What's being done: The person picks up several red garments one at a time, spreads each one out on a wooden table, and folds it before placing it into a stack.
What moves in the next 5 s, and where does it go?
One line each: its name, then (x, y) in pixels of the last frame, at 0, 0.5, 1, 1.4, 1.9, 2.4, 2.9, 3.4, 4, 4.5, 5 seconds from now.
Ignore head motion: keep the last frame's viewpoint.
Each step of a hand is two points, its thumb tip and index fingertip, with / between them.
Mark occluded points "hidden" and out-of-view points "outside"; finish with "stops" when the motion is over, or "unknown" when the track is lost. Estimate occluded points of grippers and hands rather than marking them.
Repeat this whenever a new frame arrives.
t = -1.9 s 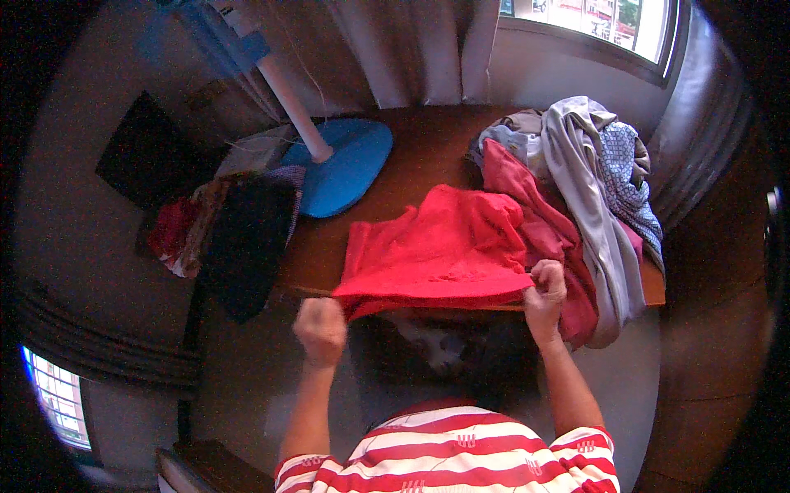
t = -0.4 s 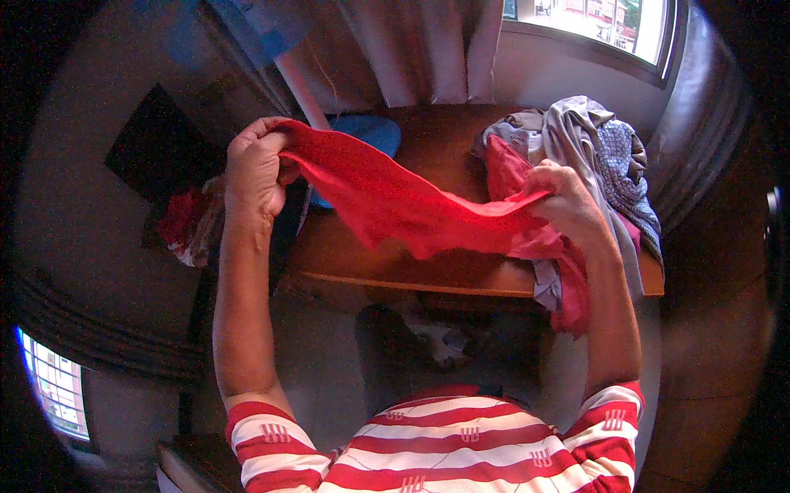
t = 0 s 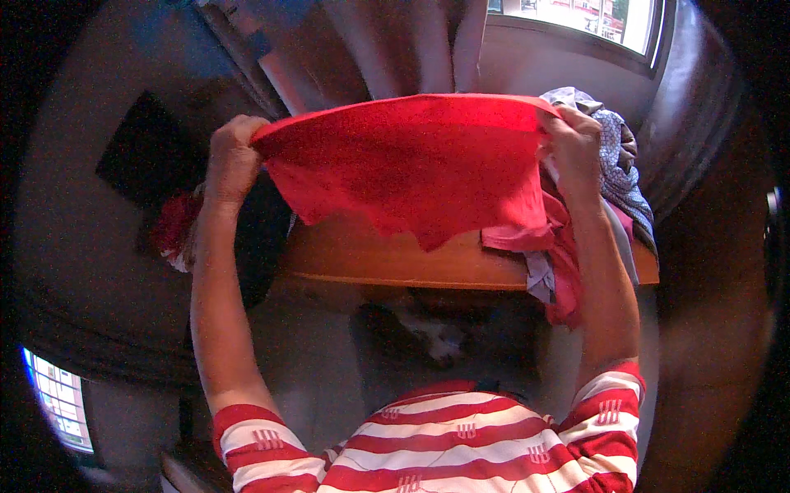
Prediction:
bright red shorts: (407, 166) (406, 211) (393, 249) (372, 152) (407, 239) (417, 238) (415, 237) (414, 239) (406, 241) (407, 238) (413, 236)
left hand: (258, 139)/(267, 126) (239, 230)/(257, 226) (240, 214)/(263, 198) (264, 214)/(279, 193) (331, 306)/(331, 287) (415, 229)/(404, 202) (390, 219)/(361, 203) (384, 225)/(376, 204) (368, 264)/(356, 242) (404, 302)/(409, 285) (401, 298)/(430, 293)
right hand: (541, 114)/(534, 119) (548, 172)/(545, 161) (529, 137)/(519, 133) (516, 163)/(512, 150) (503, 278)/(504, 261) (446, 222)/(459, 193) (455, 217)/(473, 189) (457, 218)/(475, 191) (456, 215)/(471, 188) (473, 253)/(469, 233) (500, 295)/(489, 263)

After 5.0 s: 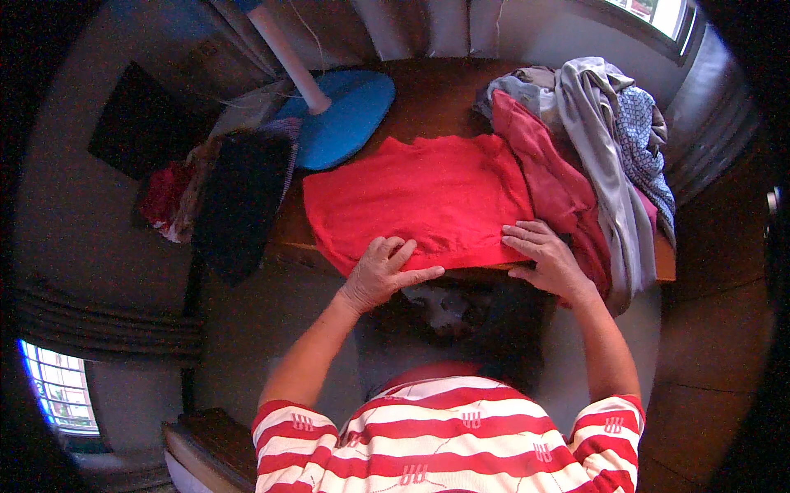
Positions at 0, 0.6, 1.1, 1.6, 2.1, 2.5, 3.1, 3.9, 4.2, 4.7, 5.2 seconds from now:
bright red shorts: (422, 203) (420, 201) (418, 195) (422, 189) (405, 185) (401, 192) (414, 182) (410, 201) (412, 203) (416, 208) (411, 211)
left hand: (406, 272)/(439, 269) (395, 267)/(421, 264) (398, 247)/(411, 242) (427, 152)/(425, 119) (348, 188)/(386, 114) (332, 213)/(368, 122) (319, 211)/(321, 146) (357, 223)/(348, 202) (355, 230)/(327, 197) (398, 196)/(382, 169) (369, 218)/(349, 200)
right hand: (515, 274)/(506, 238) (512, 266)/(512, 236) (515, 240)/(520, 228) (436, 245)/(442, 230) (483, 223)/(491, 195) (538, 184)/(479, 191) (531, 133)/(505, 108) (467, 195)/(468, 188) (485, 202)/(489, 181) (422, 188)/(427, 149) (434, 186)/(444, 155)

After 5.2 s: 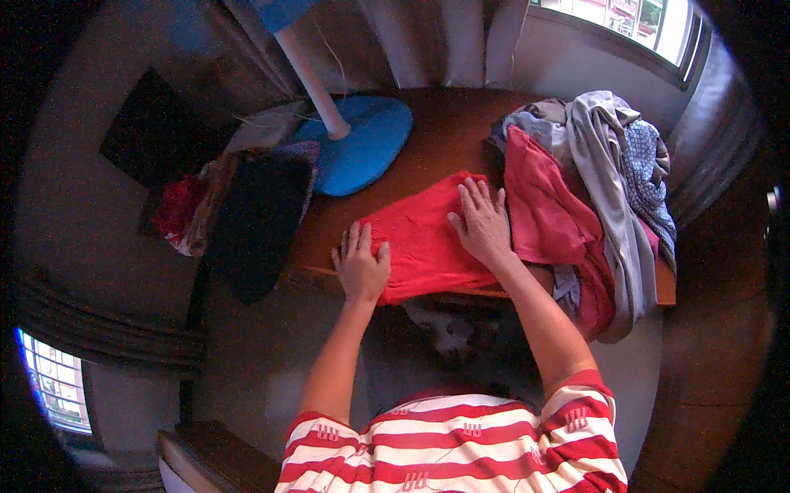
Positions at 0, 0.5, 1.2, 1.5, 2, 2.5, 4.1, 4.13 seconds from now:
bright red shorts: (426, 240) (427, 237) (413, 237) (452, 233) (455, 239) (457, 245) (422, 241) (411, 236)
left hand: (385, 246)/(366, 228) (389, 276)/(391, 274) (369, 247)/(367, 239) (467, 273)/(465, 262) (471, 278)/(476, 254) (461, 284)/(455, 262) (402, 221)/(406, 209) (391, 217)/(397, 204)
right hand: (449, 217)/(459, 187) (414, 259)/(423, 221) (402, 282)/(407, 251) (422, 296)/(416, 269) (429, 360)/(420, 330) (458, 225)/(458, 207) (461, 285)/(492, 227) (464, 282)/(496, 226)

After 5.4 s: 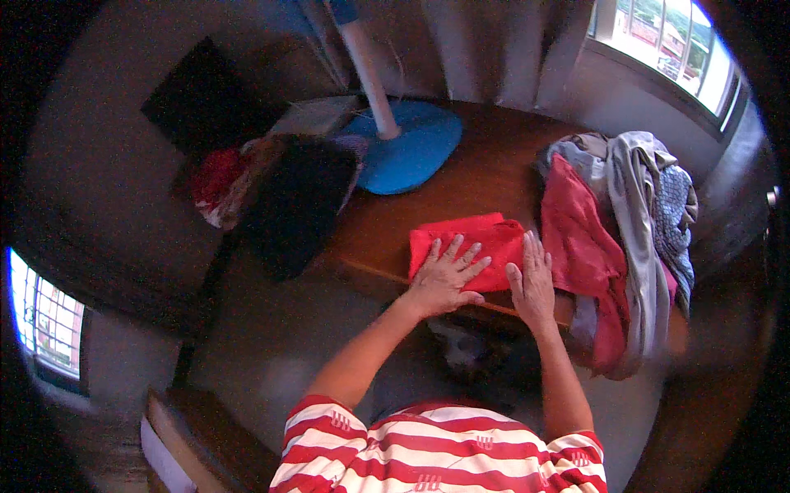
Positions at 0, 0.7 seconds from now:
left hand: (484, 301)/(488, 257) (460, 264)/(465, 242)
right hand: (510, 266)/(527, 237) (535, 260)/(542, 243)

